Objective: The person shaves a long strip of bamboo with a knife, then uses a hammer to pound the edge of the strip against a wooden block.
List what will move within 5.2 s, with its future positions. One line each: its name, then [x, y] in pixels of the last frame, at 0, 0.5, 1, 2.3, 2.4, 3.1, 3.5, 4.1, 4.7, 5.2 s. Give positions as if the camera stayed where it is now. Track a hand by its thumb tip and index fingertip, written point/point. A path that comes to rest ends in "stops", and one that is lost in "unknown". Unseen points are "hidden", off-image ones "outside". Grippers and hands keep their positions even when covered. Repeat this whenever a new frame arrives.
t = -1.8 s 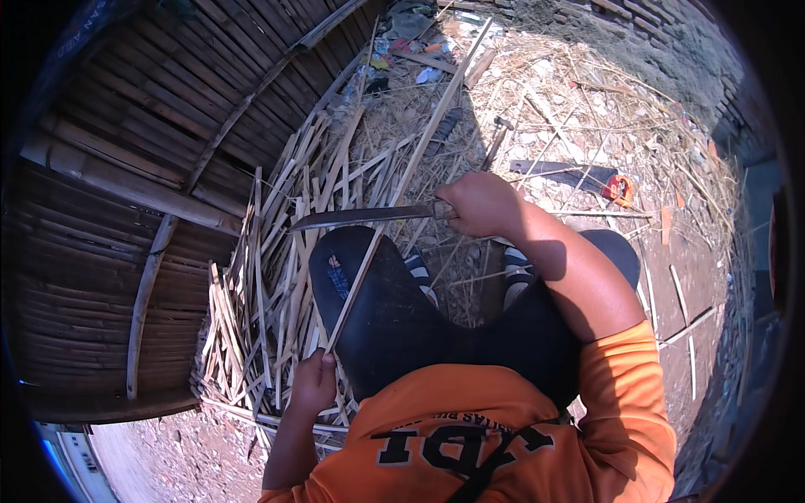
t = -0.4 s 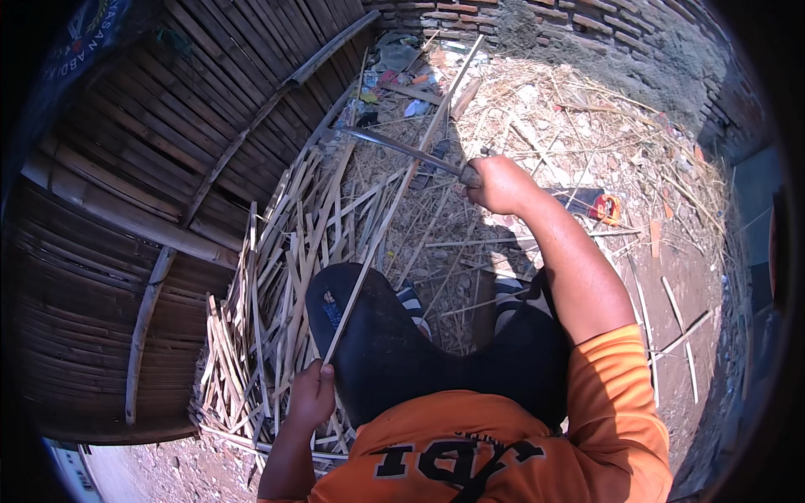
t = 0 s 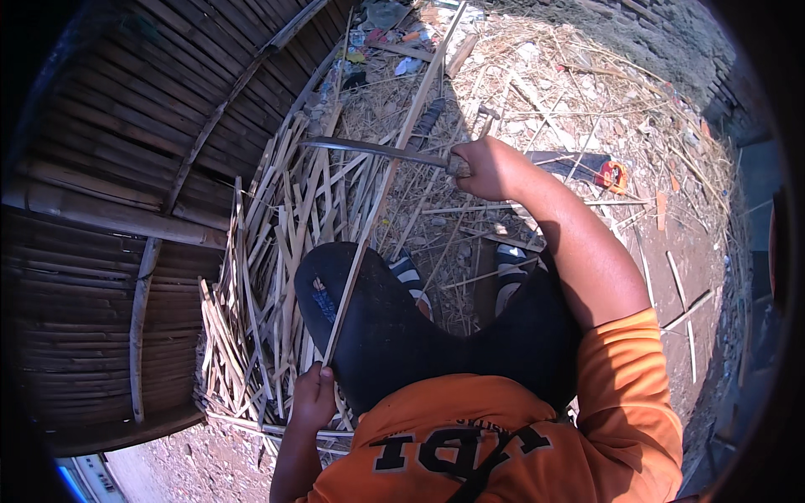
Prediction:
long machete knife: [387, 152] [361, 240] [375, 193] [359, 202] [358, 232] [390, 138] [385, 137] [358, 244] [402, 138] [362, 191]
long bamboo strip: [386, 184] [393, 204] [392, 218] [382, 185] [384, 189] [383, 192] [381, 188] [390, 188] [393, 194] [375, 188]
left hand: [329, 366]/[330, 379] [325, 365]/[325, 380] [335, 363]/[330, 373] [327, 361]/[327, 374] [327, 363]/[327, 376] [315, 384]/[316, 398] stops
right hand: [461, 186]/[457, 172] [450, 221]/[442, 204] [446, 214]/[438, 200] [446, 205]/[438, 188] [448, 200]/[440, 182] [471, 168]/[465, 151] [466, 171]/[462, 157] [448, 213]/[441, 198] [472, 174]/[466, 160] [454, 198]/[446, 180]

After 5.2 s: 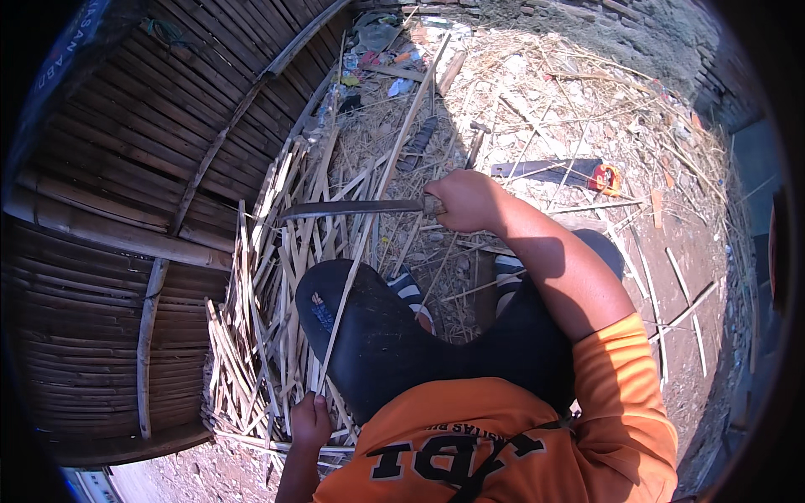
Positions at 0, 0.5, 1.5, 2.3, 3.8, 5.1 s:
long machete knife: [361, 207] [354, 269] [380, 156] [343, 235] [351, 223] [343, 231]
left hand: [320, 394]/[319, 405] [317, 396]/[319, 412] [315, 396]/[318, 414] [325, 346]/[326, 363] [330, 358]/[326, 372] [325, 357]/[327, 374]
right hand: [449, 210]/[441, 194] [441, 228]/[433, 214] [452, 187]/[445, 171] [427, 208]/[422, 190] [423, 227]/[428, 207] [424, 224]/[413, 210]

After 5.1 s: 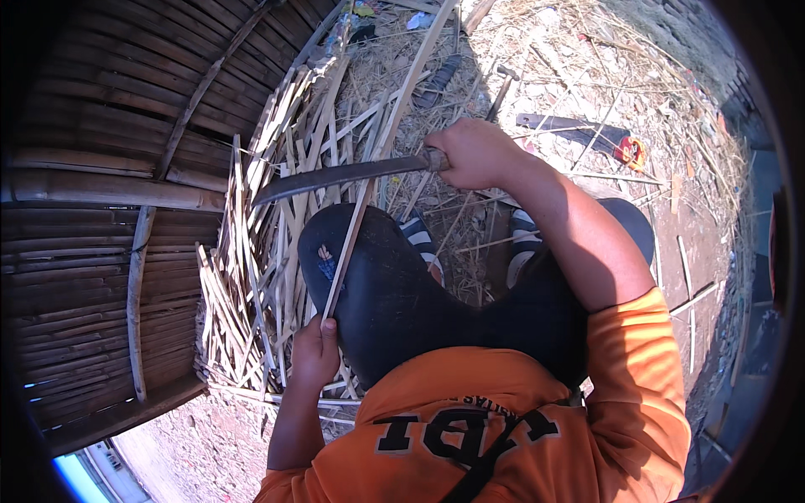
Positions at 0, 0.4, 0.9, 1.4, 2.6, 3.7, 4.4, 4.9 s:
long machete knife: [353, 172] [358, 164] [422, 72] [394, 85] [392, 110] [416, 60] [371, 174] [418, 75]
long bamboo strip: [381, 152] [386, 150] [384, 146] [388, 151] [397, 156] [400, 142] [403, 154] [387, 144]
left hand: [329, 319]/[330, 336] [329, 321]/[328, 337] [326, 331]/[324, 345] [342, 339]/[331, 351] [333, 338]/[329, 352] [317, 347]/[321, 368] [317, 348]/[320, 369] [317, 340]/[323, 363]
right hand: [450, 171]/[438, 154] [453, 162]/[446, 149] [483, 128]/[482, 114] [462, 132]/[468, 115] [490, 142]/[476, 126] [495, 116]/[489, 104] [471, 156]/[462, 145] [497, 121]/[489, 107]

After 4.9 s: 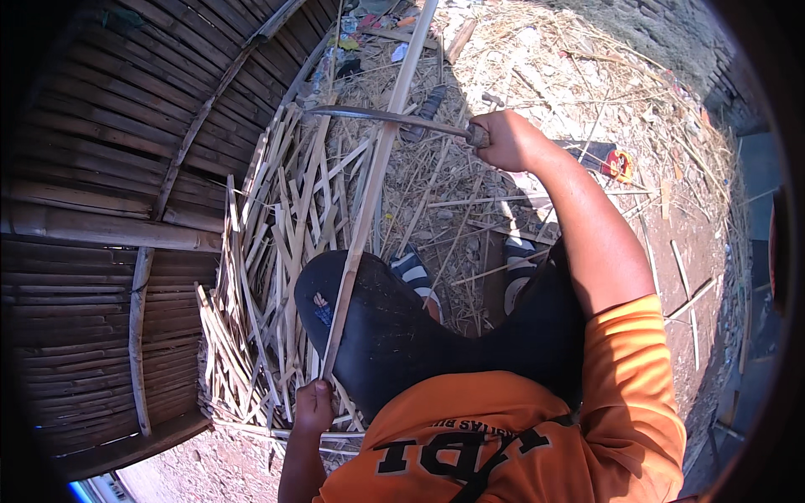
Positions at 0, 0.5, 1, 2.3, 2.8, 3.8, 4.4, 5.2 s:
long machete knife: [399, 118] [413, 80] [394, 79] [451, 69] [404, 102] [375, 136] [366, 183] [379, 169]
long bamboo strip: [375, 185] [376, 180] [379, 170] [413, 181] [396, 179] [384, 189] [374, 197] [376, 186]
left hand: [322, 380]/[330, 401] [321, 387]/[326, 405] [320, 386]/[324, 409] [325, 397]/[321, 402] [322, 396]/[321, 403] [318, 389]/[324, 411] [331, 363]/[341, 388] [331, 362]/[340, 386]
right hand: [479, 157]/[470, 143] [480, 136]/[477, 117] [458, 144]/[467, 126] [516, 132]/[523, 115] [488, 156]/[487, 137] [458, 178]/[456, 146] [450, 197]/[440, 180] [458, 180]/[449, 161]

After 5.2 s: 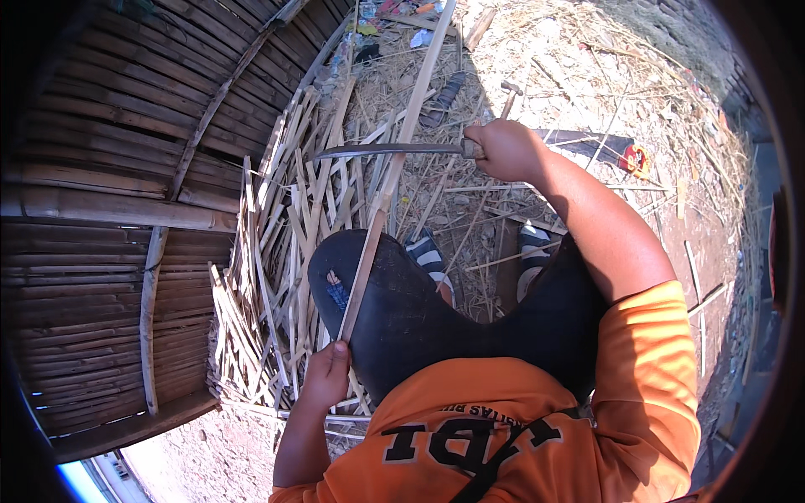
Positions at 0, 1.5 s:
long machete knife: [400, 148] [380, 209]
left hand: [342, 341]/[349, 365] [339, 365]/[342, 381]

